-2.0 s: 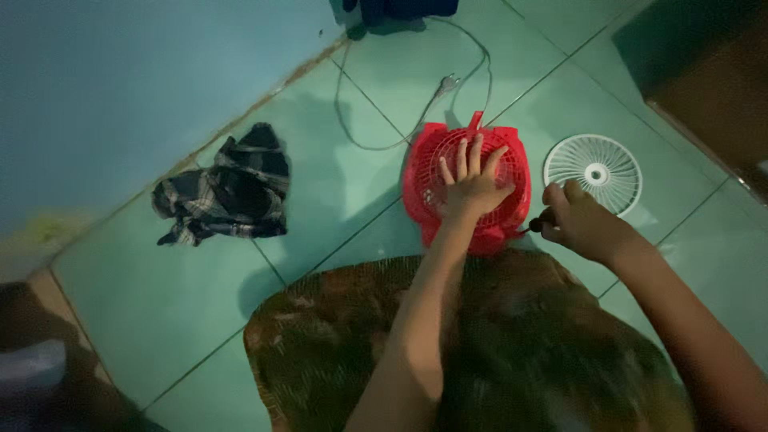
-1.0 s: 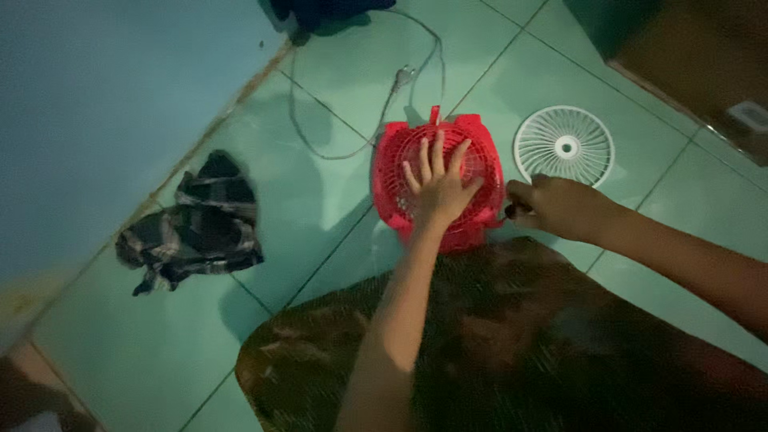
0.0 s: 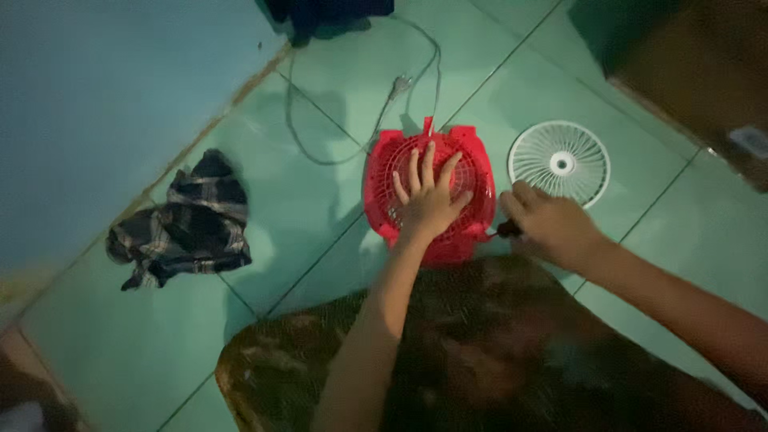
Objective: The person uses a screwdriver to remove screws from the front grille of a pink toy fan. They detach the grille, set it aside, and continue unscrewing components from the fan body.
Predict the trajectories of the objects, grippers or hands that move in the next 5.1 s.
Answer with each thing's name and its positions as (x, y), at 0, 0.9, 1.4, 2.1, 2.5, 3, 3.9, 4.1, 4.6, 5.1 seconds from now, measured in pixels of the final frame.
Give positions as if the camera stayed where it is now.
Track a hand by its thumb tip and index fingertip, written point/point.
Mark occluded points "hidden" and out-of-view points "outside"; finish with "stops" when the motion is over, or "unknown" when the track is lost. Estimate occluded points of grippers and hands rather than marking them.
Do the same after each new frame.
black and yellow screwdriver: (509, 229) (497, 229) (504, 225) (502, 223) (501, 221) (493, 220) (505, 217) (502, 218) stops
left hand: (470, 194)/(456, 153) (468, 190)/(449, 148) (468, 192)/(450, 145) (465, 190)/(453, 145) (462, 190)/(455, 151) stops
right hand: (508, 242)/(505, 206) (490, 227)/(501, 203) (495, 218)/(515, 201) (496, 213)/(514, 195) (491, 210)/(507, 185) (485, 211)/(498, 185) (496, 220)/(507, 196) (492, 218)/(508, 195) (497, 215)/(516, 197) (497, 223)/(504, 196)

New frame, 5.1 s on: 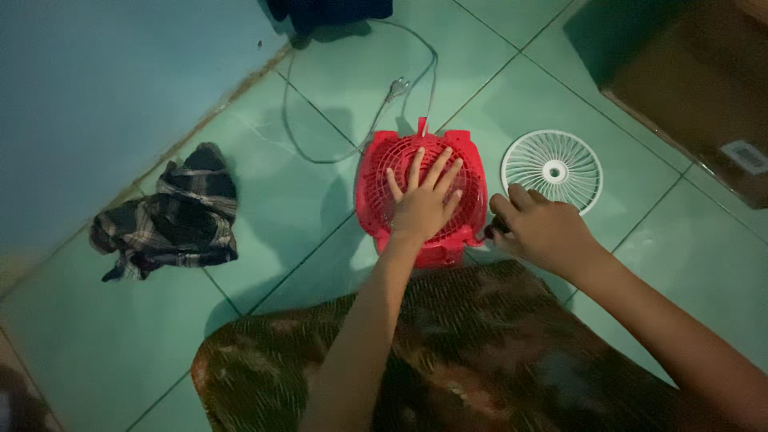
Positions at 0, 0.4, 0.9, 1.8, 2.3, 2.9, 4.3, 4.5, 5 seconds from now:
right hand: (495, 233)/(504, 206) (505, 241)/(495, 207) (494, 235)/(510, 207) (503, 235)/(512, 210) (510, 234)/(526, 212) (505, 246)/(518, 216) (495, 249)/(506, 223) (495, 247)/(511, 222) (495, 240)/(505, 219)

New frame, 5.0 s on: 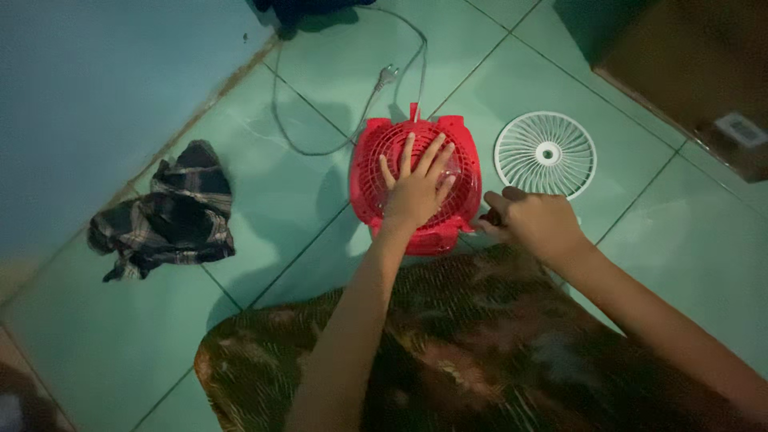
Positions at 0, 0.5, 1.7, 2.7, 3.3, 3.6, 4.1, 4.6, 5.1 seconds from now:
right hand: (487, 224)/(496, 202) (493, 216)/(502, 191) (486, 206)/(498, 183) (489, 218)/(496, 189) (483, 212)/(495, 185) (486, 220)/(491, 186) (488, 220)/(490, 194) (491, 222)/(494, 189) (490, 227)/(490, 195)

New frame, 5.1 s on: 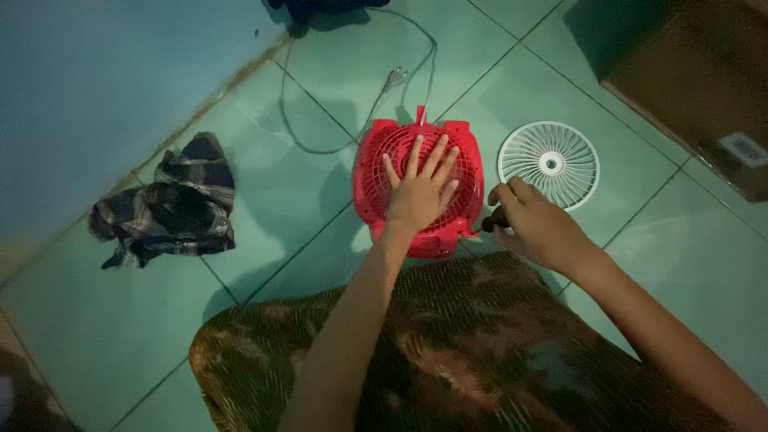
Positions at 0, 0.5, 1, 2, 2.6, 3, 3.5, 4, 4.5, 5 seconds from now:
left hand: (455, 179)/(456, 147) (455, 181)/(459, 150) (455, 182)/(460, 152) (453, 241)/(391, 193) (445, 231)/(414, 198) (431, 215)/(414, 188) (427, 205)/(415, 187) (429, 204)/(414, 191) (431, 202)/(410, 195) (431, 198)/(408, 200)
right hand: (494, 233)/(495, 201) (488, 221)/(497, 198) (490, 233)/(502, 207) (496, 208)/(508, 188) (500, 223)/(513, 208) (500, 217)/(507, 206) (493, 217)/(506, 201) (498, 205)/(518, 209) (476, 206)/(498, 207) (476, 213)/(499, 201)

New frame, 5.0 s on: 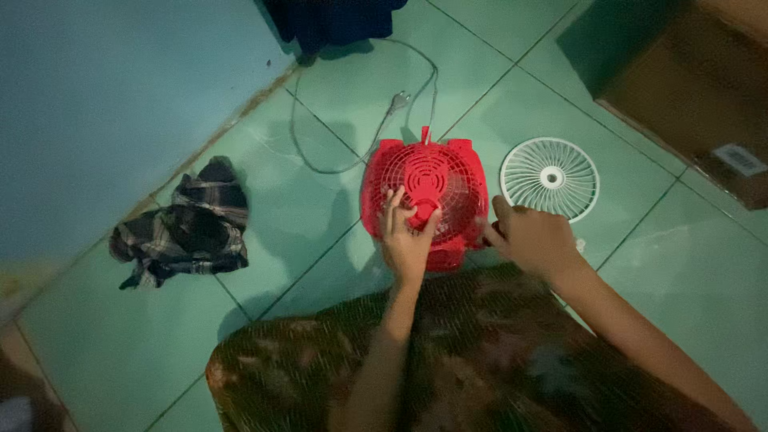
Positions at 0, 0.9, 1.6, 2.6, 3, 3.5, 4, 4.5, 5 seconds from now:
black and yellow screwdriver: (492, 234) (488, 230) (491, 232) (496, 224) (500, 222) (503, 224) (499, 223) (498, 223) (500, 217)
pink toy fan body: (425, 202) (423, 197) (422, 193) (419, 197) (419, 196) (420, 196) (421, 189) stops
left hand: (436, 212)/(415, 215) (436, 206)/(414, 216) (442, 216)/(415, 189) (434, 212)/(402, 192) (426, 219)/(414, 200) (431, 210)/(409, 218) (431, 201)/(415, 212) (431, 196)/(397, 181) (433, 194)/(402, 175)
right hand: (481, 226)/(502, 214) (480, 225)/(500, 216) (478, 239)/(502, 219) (485, 228)/(507, 207) (491, 223)/(509, 202) (495, 230)/(512, 214) (494, 232)/(502, 210) (490, 231)/(504, 208) (491, 221)/(503, 191)

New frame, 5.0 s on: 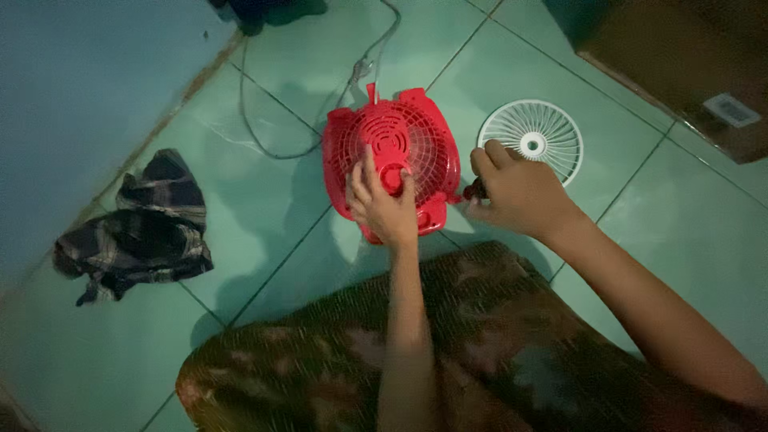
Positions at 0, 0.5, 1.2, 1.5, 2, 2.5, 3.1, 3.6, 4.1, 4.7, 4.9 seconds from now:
black and yellow screwdriver: (475, 190) (472, 192) (475, 195) (481, 192) (469, 210) (478, 212) (477, 211) (476, 211) (478, 212) (486, 210) (491, 207)
pink toy fan body: (391, 164) (389, 165) (387, 167) (391, 175) (388, 178) (385, 180) stops
left hand: (405, 169)/(368, 150) (401, 168)/(377, 143) (394, 168)/(373, 146) (396, 186)/(376, 161) (397, 186)/(375, 166) (416, 157)/(398, 124) (433, 169)/(394, 126) (425, 171)/(397, 131) (426, 174)/(392, 135) (420, 168)/(395, 132) (423, 169)/(398, 133)
right hand: (466, 195)/(476, 161) (467, 202)/(472, 171) (473, 187)/(491, 175) (474, 196)/(489, 165) (471, 223)/(470, 199) (480, 213)/(487, 193) (477, 192)/(493, 184) (469, 211)/(480, 188) (473, 226)/(482, 198) (481, 222)/(489, 199) (487, 217)/(495, 195)

